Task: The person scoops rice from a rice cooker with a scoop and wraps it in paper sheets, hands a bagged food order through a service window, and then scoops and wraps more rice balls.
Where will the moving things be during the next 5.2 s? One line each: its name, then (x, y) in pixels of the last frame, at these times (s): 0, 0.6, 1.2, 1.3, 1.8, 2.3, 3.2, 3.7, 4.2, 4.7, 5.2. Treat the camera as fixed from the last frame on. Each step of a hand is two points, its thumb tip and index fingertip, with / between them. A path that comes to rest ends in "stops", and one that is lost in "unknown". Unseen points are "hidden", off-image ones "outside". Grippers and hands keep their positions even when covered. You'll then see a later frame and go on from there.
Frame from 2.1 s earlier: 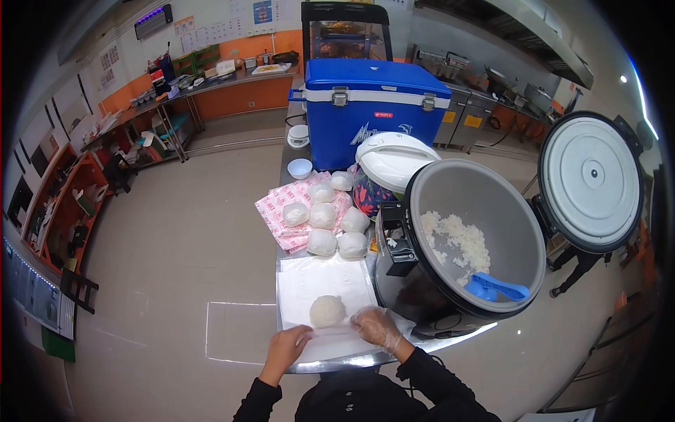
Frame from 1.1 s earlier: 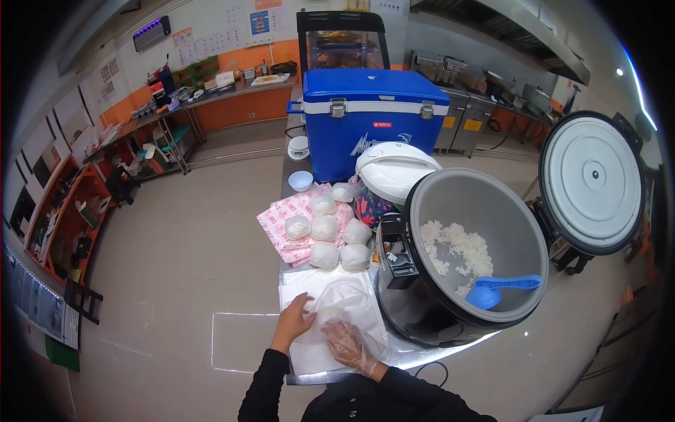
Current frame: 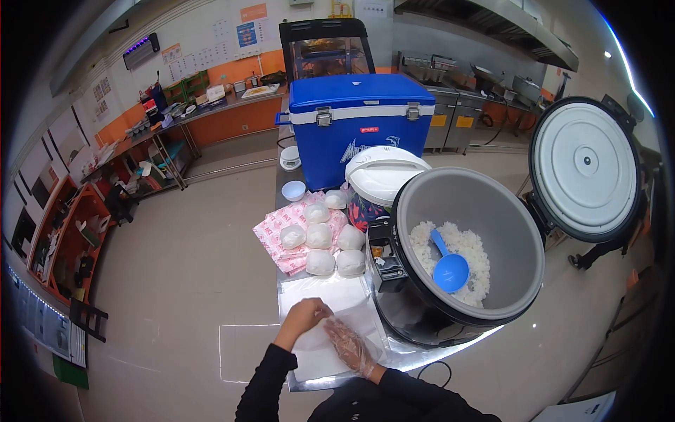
rice ball with white paper wrapper: (337, 328) (331, 333) (327, 327) (327, 328) (329, 334) (329, 332) (324, 337) (326, 341) (316, 335) (302, 282) (309, 277)
blue plastic rice scoop: (449, 268) (449, 268) (449, 268) (449, 268) (449, 268) (449, 268) (449, 268) (449, 268) (449, 268) (449, 271) (473, 303)
left hand: (326, 315)/(329, 314) (330, 346)/(332, 339) (309, 334)/(304, 319) (310, 334)/(306, 322) (313, 349)/(313, 340) (313, 337)/(309, 327) (298, 344)/(319, 326) (309, 345)/(317, 336) (309, 337)/(310, 325) (302, 276)/(285, 273) (301, 266)/(282, 259)
right hand: (333, 342)/(328, 328) (339, 345)/(343, 341) (348, 320)/(345, 301) (348, 321)/(344, 305) (354, 339)/(347, 332) (346, 326)/(344, 318) (344, 338)/(336, 324) (330, 336)/(329, 329) (323, 346)/(332, 319) (443, 243)/(442, 244) (470, 261)/(473, 256)

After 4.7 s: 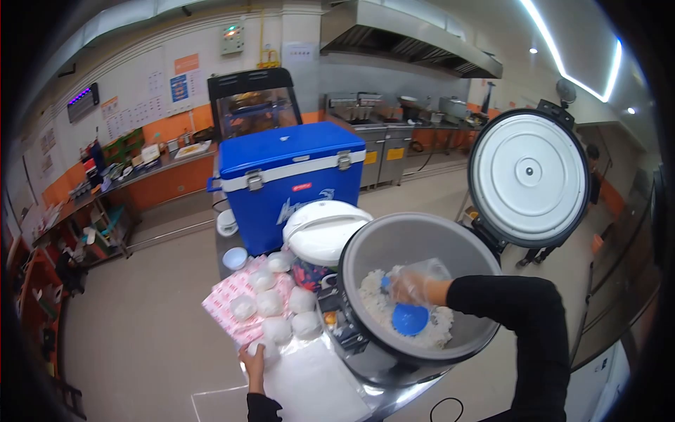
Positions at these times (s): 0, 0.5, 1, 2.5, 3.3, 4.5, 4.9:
blue plastic rice scoop: (408, 313) (441, 332) (433, 325) (397, 325) (401, 308) (302, 398) (295, 403)
left hand: (261, 346)/(244, 345) (258, 338)/(237, 333) (318, 344)/(293, 321) unknown
right hand: (395, 290)/(394, 291) (426, 298)/(429, 293) (448, 326)/(444, 323) (418, 331)/(425, 329) (420, 311)/(420, 328) (322, 409)/(324, 389) (305, 411)/(306, 392)

